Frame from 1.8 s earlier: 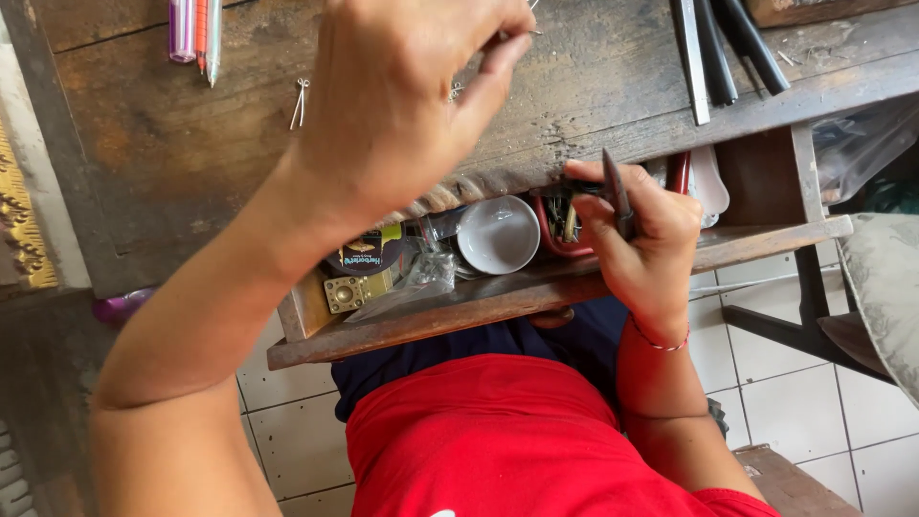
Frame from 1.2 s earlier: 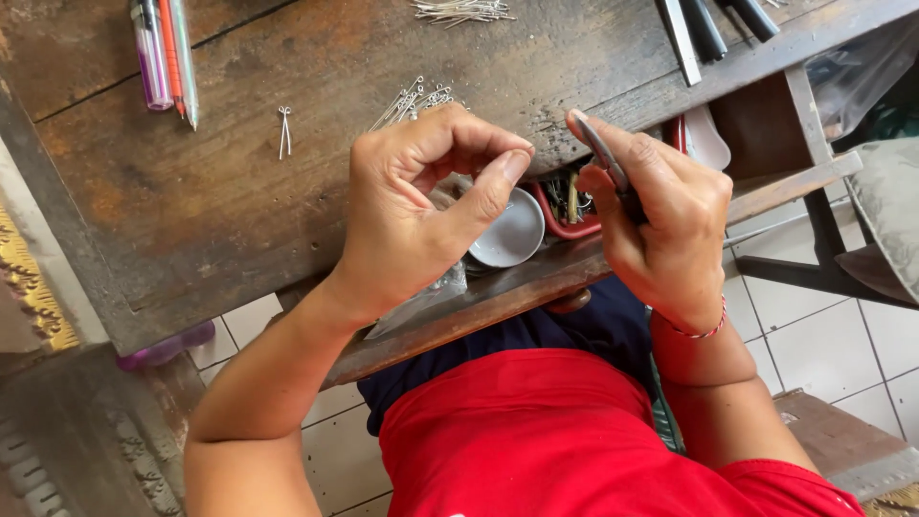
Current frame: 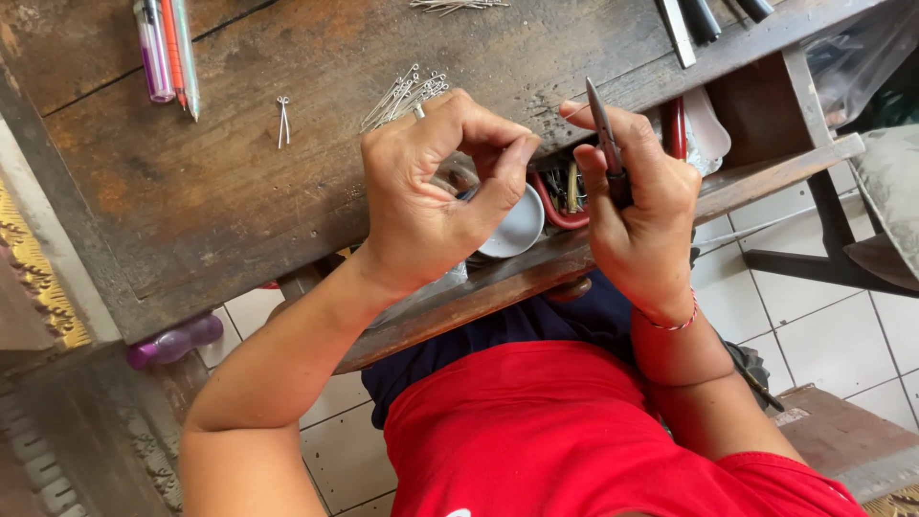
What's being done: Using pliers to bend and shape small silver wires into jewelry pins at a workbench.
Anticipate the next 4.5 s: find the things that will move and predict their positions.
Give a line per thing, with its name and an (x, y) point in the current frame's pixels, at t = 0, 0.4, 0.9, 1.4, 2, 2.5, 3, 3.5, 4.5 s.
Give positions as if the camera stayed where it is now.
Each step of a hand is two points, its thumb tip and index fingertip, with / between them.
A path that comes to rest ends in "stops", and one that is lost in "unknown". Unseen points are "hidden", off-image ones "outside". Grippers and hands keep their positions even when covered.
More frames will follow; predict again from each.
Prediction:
dark-handled jewelry pliers: (609, 144) (585, 164) (571, 186) (573, 189) (565, 196) (567, 178) (574, 178) (568, 177) (576, 189)
left hand: (528, 140)/(520, 159) (548, 146)/(547, 138) (535, 140)/(543, 137) (537, 141)/(539, 139) (534, 149)/(525, 149) (531, 136)/(519, 138) (533, 147)/(523, 149) (528, 143)/(522, 141) (543, 160)/(538, 157)
right hand: (586, 146)/(576, 114) (571, 165)/(561, 129) (552, 215)/(514, 216) (566, 218)/(531, 244) (555, 226)/(520, 252) (546, 205)/(518, 215) (549, 183)/(543, 142) (535, 198)/(519, 209) (545, 197)/(536, 170)

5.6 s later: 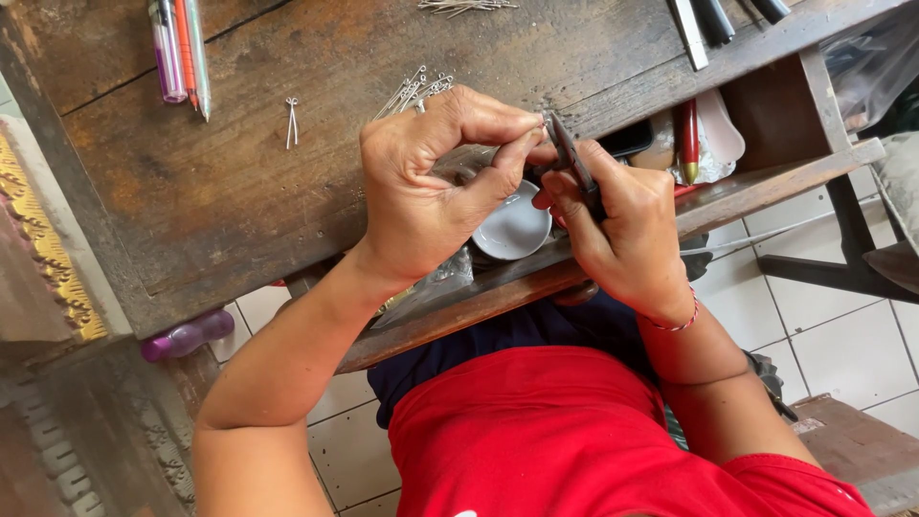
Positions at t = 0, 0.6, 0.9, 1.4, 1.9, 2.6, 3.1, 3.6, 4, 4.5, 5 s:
dark-handled jewelry pliers: (573, 164) (598, 176) (606, 185) (593, 180) (595, 171) (605, 164) (604, 168) (596, 179) (595, 179) (584, 185) (602, 184)
thin silver wire pin: hidden (538, 150) (526, 170) (540, 159) (557, 146) (560, 136) (346, 7) hidden hidden hidden hidden
left hand: (529, 137)/(529, 134) (540, 155)/(539, 157) (547, 180)/(547, 173) (542, 169)/(545, 163) (550, 157)/(547, 143) (540, 143)/(534, 140) (322, 17)/(333, 44) (366, 59)/(363, 53) (388, 72)/(382, 62) (398, 50)/(419, 14) outside
right hand: (556, 174)/(535, 156) (604, 166)/(583, 139) (601, 156)/(588, 127) (612, 181)/(566, 135) (605, 176)/(567, 133) (608, 167)/(580, 125) (582, 144)/(574, 134) (594, 161)/(565, 144) (602, 174)/(563, 146) (565, 167)/(557, 148) (596, 163)/(573, 144)

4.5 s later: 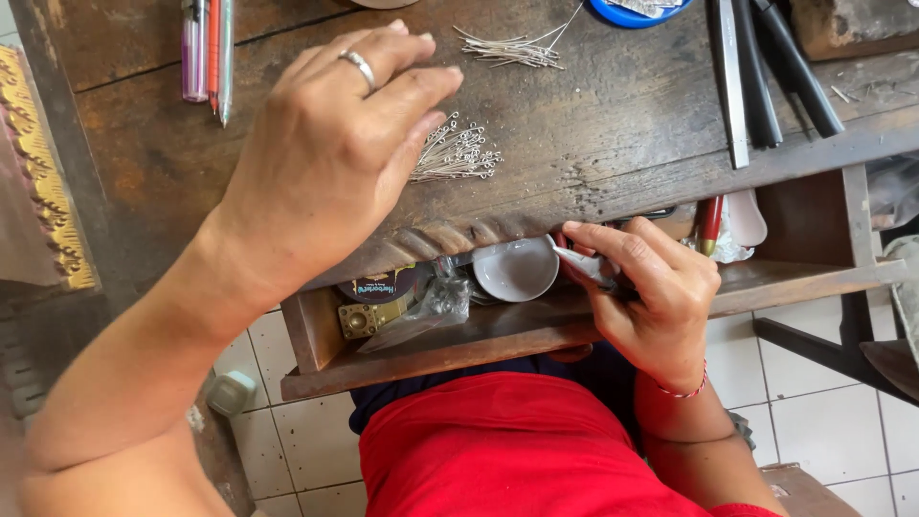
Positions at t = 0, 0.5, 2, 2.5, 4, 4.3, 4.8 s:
dark-handled jewelry pliers: (593, 269) (611, 274) (599, 269) (598, 266) (605, 275) (606, 278) (610, 267)
bunch of straight silver wires: (510, 50) (510, 50) (557, 84) (567, 82) (508, 106) stops
left hand: (428, 109)/(455, 79) outside/(534, 18) (531, 100)/(532, 113) (560, 56)/(569, 62) (532, 247)/(505, 253) (546, 265)/(532, 260) (548, 264)/(561, 246)
right hand: (577, 245)/(572, 227) (609, 250)/(590, 228) (614, 253)/(581, 225) (605, 248)/(579, 224) (586, 278)/(576, 239) (586, 276)/(581, 243) (592, 262)/(593, 223)

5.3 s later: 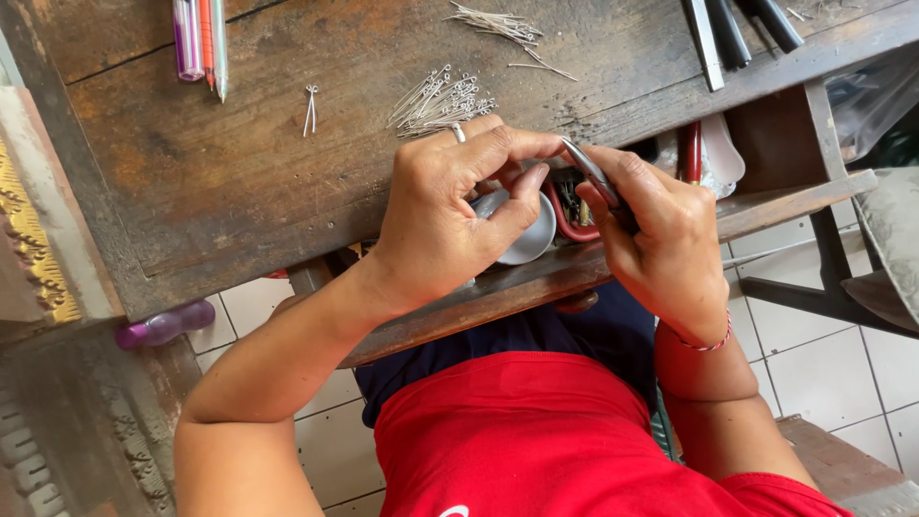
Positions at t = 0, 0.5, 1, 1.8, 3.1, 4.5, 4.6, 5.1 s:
dark-handled jewelry pliers: (599, 181) (604, 194) (582, 189) (569, 204) (576, 223) (566, 212) (566, 211) (575, 202)
thin silver wire pin: hidden (565, 167) (519, 165) hidden (506, 167) (503, 148) (503, 147) (516, 142)
left hand: (540, 169)/(560, 151) (548, 172)/(564, 167) (539, 156)/(551, 155) (526, 149)/(537, 151) (538, 180)/(540, 175) (535, 161)/(534, 162) (538, 160)/(537, 162) (538, 154)/(535, 153)
right hand: (591, 183)/(577, 150) (581, 209)/(556, 187) (563, 200)/(540, 176) (545, 227)/(513, 212) (565, 257)/(526, 268) (546, 238)/(515, 249) (546, 237)/(516, 250) (555, 233)/(523, 245)

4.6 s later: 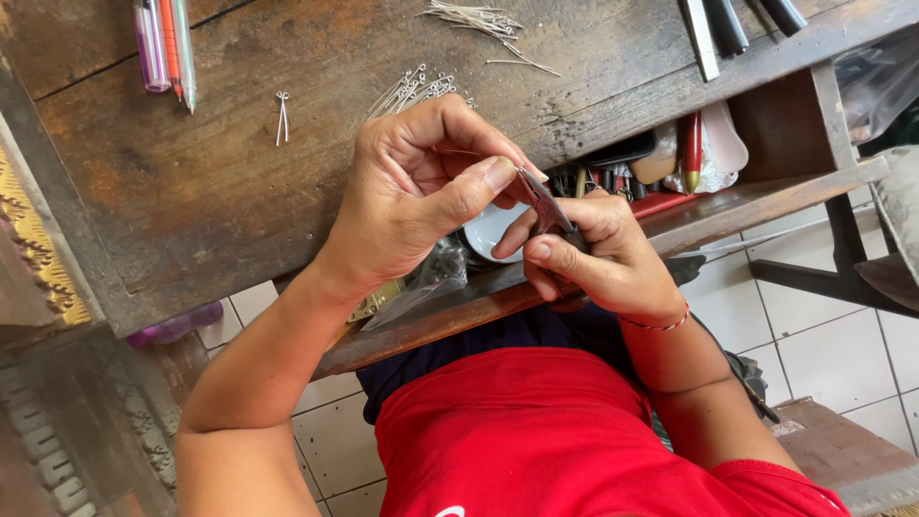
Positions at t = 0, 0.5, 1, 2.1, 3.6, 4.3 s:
dark-handled jewelry pliers: (550, 214) (560, 204) (563, 211) (562, 208) (565, 181) (572, 198)
thin silver wire pin: (474, 154) (489, 147) (488, 166) (490, 163) (472, 148) (488, 154)
left hand: (511, 167)/(511, 169) (513, 159)/(510, 158) (520, 168)/(517, 175) (515, 167)/(512, 172) (498, 144)/(493, 146) (522, 165)/(520, 159)
right hand: (528, 243)/(500, 255) (538, 239)/(508, 249) (540, 240)/(513, 248) (537, 239)/(509, 247) (533, 194)/(514, 185) (539, 216)/(522, 199)

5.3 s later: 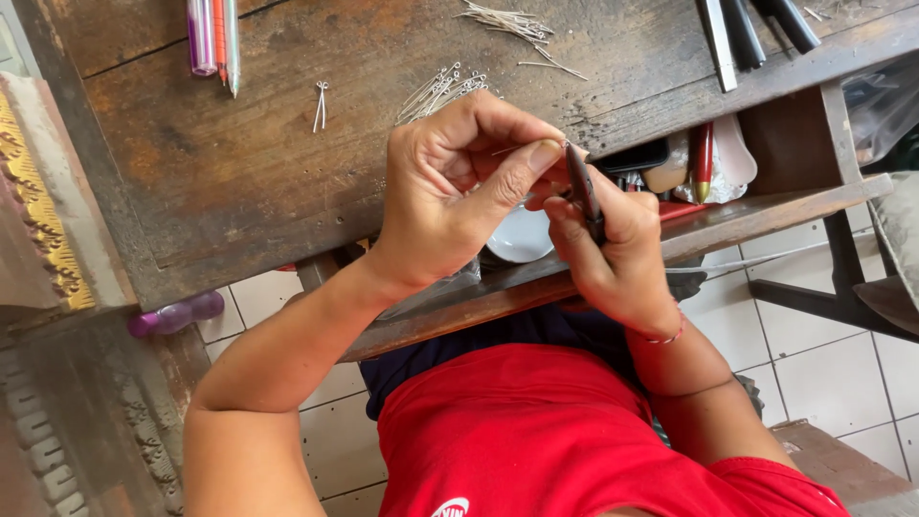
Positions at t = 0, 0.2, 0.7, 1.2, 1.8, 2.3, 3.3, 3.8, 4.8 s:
dark-handled jewelry pliers: (583, 190) (594, 183) (598, 188) (586, 169) (587, 168) (587, 171) (588, 162) (574, 164) (575, 169)
thin silver wire pin: (517, 148) (518, 150) (522, 155) (507, 137) hidden hidden (516, 144) (512, 154) (536, 130)
left hand: (550, 156)/(546, 148) (546, 156)/(544, 153) (550, 160)/(552, 153) (529, 134)/(533, 132) (540, 159)/(545, 152) (546, 167)/(549, 156) (533, 141)/(536, 132) (535, 143)/(537, 134) (516, 132)/(526, 136)
right hand: (553, 200)/(538, 187) (564, 202)/(548, 205) (587, 200)/(561, 202) (586, 185)/(562, 176) (616, 170)/(605, 108) (606, 150)/(613, 101) (578, 168)/(569, 128) (570, 171)/(566, 152) (580, 182)/(572, 161)

